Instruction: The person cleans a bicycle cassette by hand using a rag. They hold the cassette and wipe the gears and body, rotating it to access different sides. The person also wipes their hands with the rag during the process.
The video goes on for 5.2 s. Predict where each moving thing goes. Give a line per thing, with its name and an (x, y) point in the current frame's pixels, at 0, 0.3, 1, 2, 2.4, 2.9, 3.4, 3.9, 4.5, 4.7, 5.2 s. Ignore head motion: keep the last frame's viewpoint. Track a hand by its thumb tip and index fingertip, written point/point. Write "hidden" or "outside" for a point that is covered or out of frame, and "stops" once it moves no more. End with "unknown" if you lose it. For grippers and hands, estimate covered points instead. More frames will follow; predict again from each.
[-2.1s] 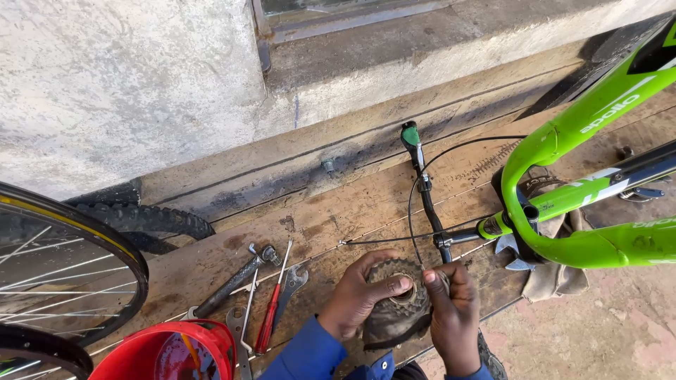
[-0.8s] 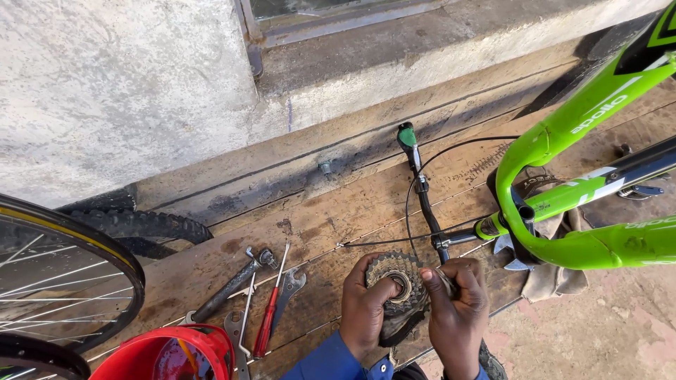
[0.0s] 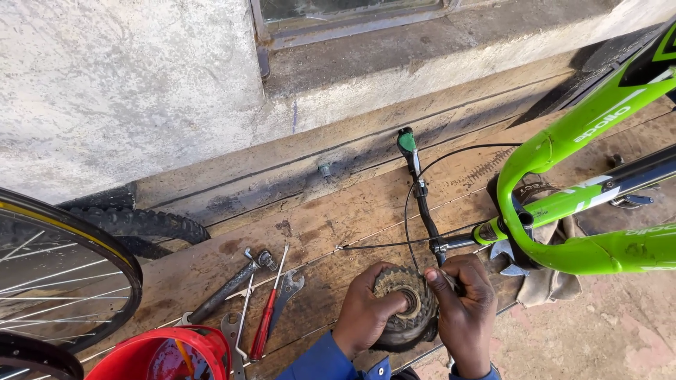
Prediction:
metal bicycle cassette: (402, 299) (418, 351) (422, 282) (403, 297) (414, 305) (410, 293) (412, 325) (362, 262) (364, 267) (358, 269) (360, 291)
dirty brown rag: (405, 337) (426, 313) (420, 319) (408, 331) (412, 339) (407, 325) (435, 305) (450, 291) (444, 310) (437, 305) (393, 300)
left hand: (405, 294)/(405, 285) (420, 345)/(428, 314) (413, 279)/(381, 265) (406, 276)/(399, 275) (424, 288)/(413, 275) (401, 282)/(400, 261) (413, 321)/(423, 288) (369, 275)/(351, 267) (371, 273)/(349, 260) (356, 269)/(336, 250) (376, 262)/(407, 281)
right hand: (429, 271)/(436, 283) (397, 283)/(404, 294) (452, 249)/(455, 267) (431, 270)/(432, 264) (429, 266)/(428, 272) (426, 269)/(429, 275) (425, 241)/(429, 245) (486, 268)/(496, 272) (470, 287)/(475, 292) (460, 284)/(465, 285) (403, 280)/(407, 275)

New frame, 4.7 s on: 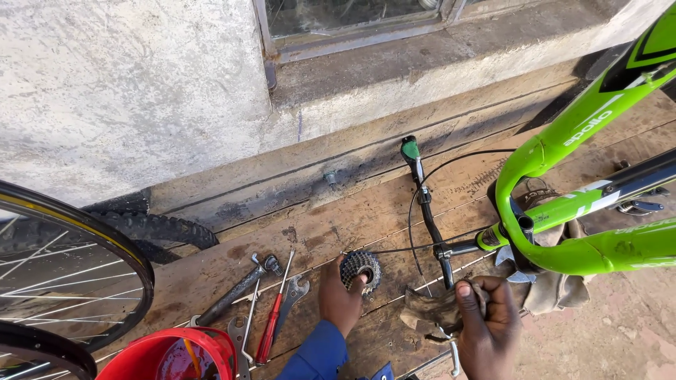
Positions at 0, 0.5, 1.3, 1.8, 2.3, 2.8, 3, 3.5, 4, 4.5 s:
dirty brown rag: (438, 309) (396, 304) (406, 296) (365, 327) (380, 281) (409, 276) (379, 281) (376, 282) (385, 296) (405, 310)
left hand: (361, 275)/(341, 256) (379, 267)/(409, 285) (402, 285)/(419, 283) (339, 249)/(356, 271) (319, 245)/(358, 248) (382, 270)/(381, 248) (360, 261)/(370, 265) (345, 258)/(386, 247) (364, 272)/(397, 259) (390, 297)/(388, 287)
right hand: (461, 288)/(467, 289) (406, 285)/(410, 280) (416, 266)/(417, 280) (395, 305)/(359, 278) (419, 301)/(412, 307) (384, 318)/(381, 265) (361, 340)/(365, 277) (396, 304)/(403, 279) (387, 310)/(383, 307) (417, 300)/(427, 325)

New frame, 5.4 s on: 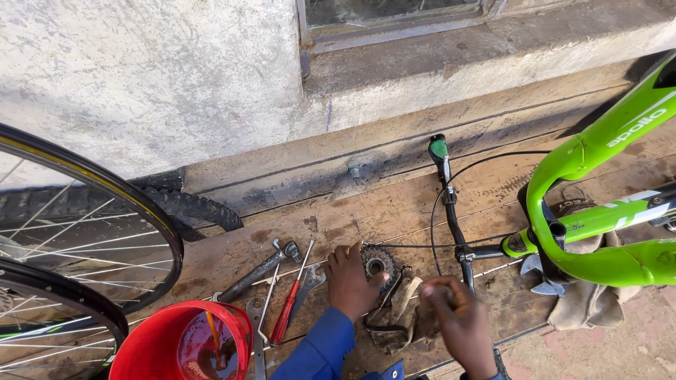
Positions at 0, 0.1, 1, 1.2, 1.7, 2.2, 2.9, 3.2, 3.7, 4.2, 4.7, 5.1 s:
metal bicycle cassette: (377, 268) (377, 266) (379, 276) (379, 275) (376, 272) (387, 260) (379, 268) (378, 250) hidden hidden (388, 254) (389, 241)
dirty brown rag: (401, 317) (397, 315) (391, 316) (390, 319) (382, 326) (413, 329) (405, 322) (406, 324) (407, 326) (409, 326) (403, 325) (415, 322)
left hand: (385, 272)/(357, 243) (381, 272)/(359, 253) (367, 274)/(366, 264) (368, 271)/(368, 266) (363, 275)/(351, 276) (404, 294)/(413, 262) (403, 290)/(392, 257) (413, 286)/(397, 262) (404, 292)/(397, 267) (409, 292)/(397, 265) (385, 269)/(390, 257) (385, 252)/(399, 241)
right hand: (430, 291)/(424, 293) (410, 298)/(409, 303) (402, 296)/(397, 305) (398, 303)/(391, 312) (378, 295)/(368, 292) (432, 326)/(411, 320) (434, 317)/(419, 297) (430, 311)/(415, 302) (431, 315)/(418, 310) (432, 317)/(416, 312) (421, 322)/(402, 310) (415, 302)/(412, 289)

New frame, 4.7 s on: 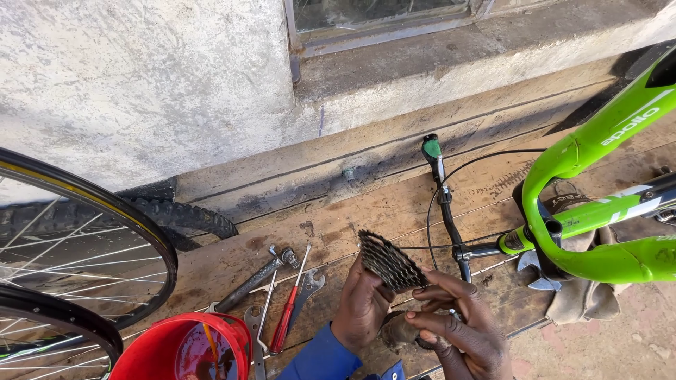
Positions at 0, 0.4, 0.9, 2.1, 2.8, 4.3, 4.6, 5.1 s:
metal bicycle cassette: (391, 263) (398, 251) (403, 257) (416, 288) (418, 300) (417, 284) (417, 288) (416, 301)
dirty brown rag: (406, 329) (417, 325) (425, 314) (447, 315) (433, 336) (441, 322) (435, 327) (418, 335)
left hand: (384, 272)/(390, 260) (384, 255)/(398, 243) (390, 264)/(368, 256) (415, 286)/(398, 294) (420, 298)/(412, 292) (420, 281)/(412, 262) (421, 277)/(410, 257) (423, 293)/(419, 269)
right hand: (424, 326)/(404, 314) (416, 305)/(413, 292) (429, 292)/(429, 297) (468, 272)/(472, 282) (445, 276)/(446, 286) (455, 279)/(449, 276) (452, 280)/(452, 281) (432, 273)/(430, 276)

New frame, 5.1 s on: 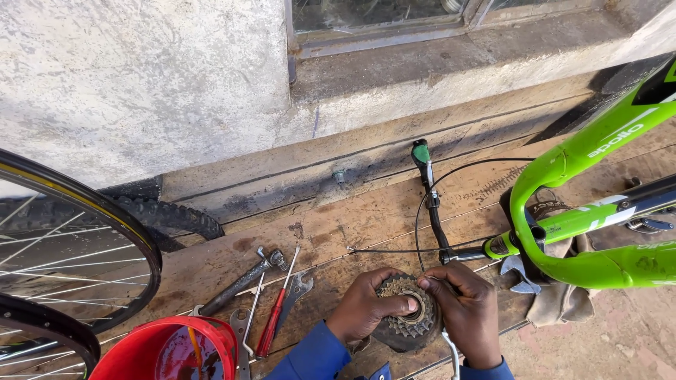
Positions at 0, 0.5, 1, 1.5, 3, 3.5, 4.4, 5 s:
metal bicycle cassette: (408, 306) (415, 303) (402, 281) (406, 293) (418, 327) (386, 266) (396, 271) (410, 286)
dirty brown rag: (410, 340) (419, 337) (420, 318) (417, 329) (438, 291) (419, 332) (406, 315) (421, 320)
left hand: (415, 299)/(410, 274) (422, 300)/(409, 270) (406, 269)/(392, 256) (412, 280)/(395, 258) (428, 323)/(436, 293) (374, 261)/(368, 274) (385, 271)/(363, 259) (405, 283)/(380, 263)
right hand: (424, 278)/(421, 281) (437, 273)/(432, 275) (435, 294)/(441, 287) (435, 284)/(441, 295) (413, 283)/(420, 283) (429, 295)/(431, 297) (414, 289)/(419, 306) (436, 280)/(439, 296)

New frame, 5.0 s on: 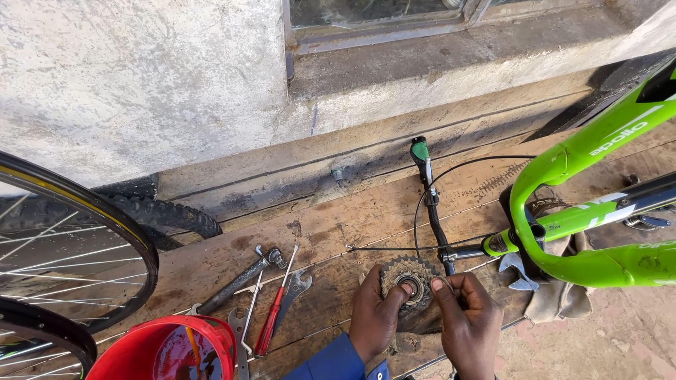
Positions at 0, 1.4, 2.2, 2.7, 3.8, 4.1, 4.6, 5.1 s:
metal bicycle cassette: (409, 286) (407, 286) (414, 310) (408, 297) (419, 283) (410, 291) (410, 312) (412, 306)
dirty brown rag: (420, 320) (416, 318) (415, 348) (417, 328) (427, 314) (424, 319) (435, 292) (407, 345)
left hand: (404, 283)/(379, 263) (416, 281)/(391, 254) (427, 307)/(422, 266) (411, 289)/(410, 269) (428, 284)/(413, 266) (411, 285)/(412, 275) (414, 304)/(420, 282) (419, 301)/(412, 272)
right hand: (436, 280)/(438, 296) (435, 277)/(432, 283) (427, 278)/(422, 279) (434, 283)/(432, 290) (455, 266)/(453, 270) (426, 267)/(426, 274) (409, 275)/(414, 284) (426, 264)/(427, 277)

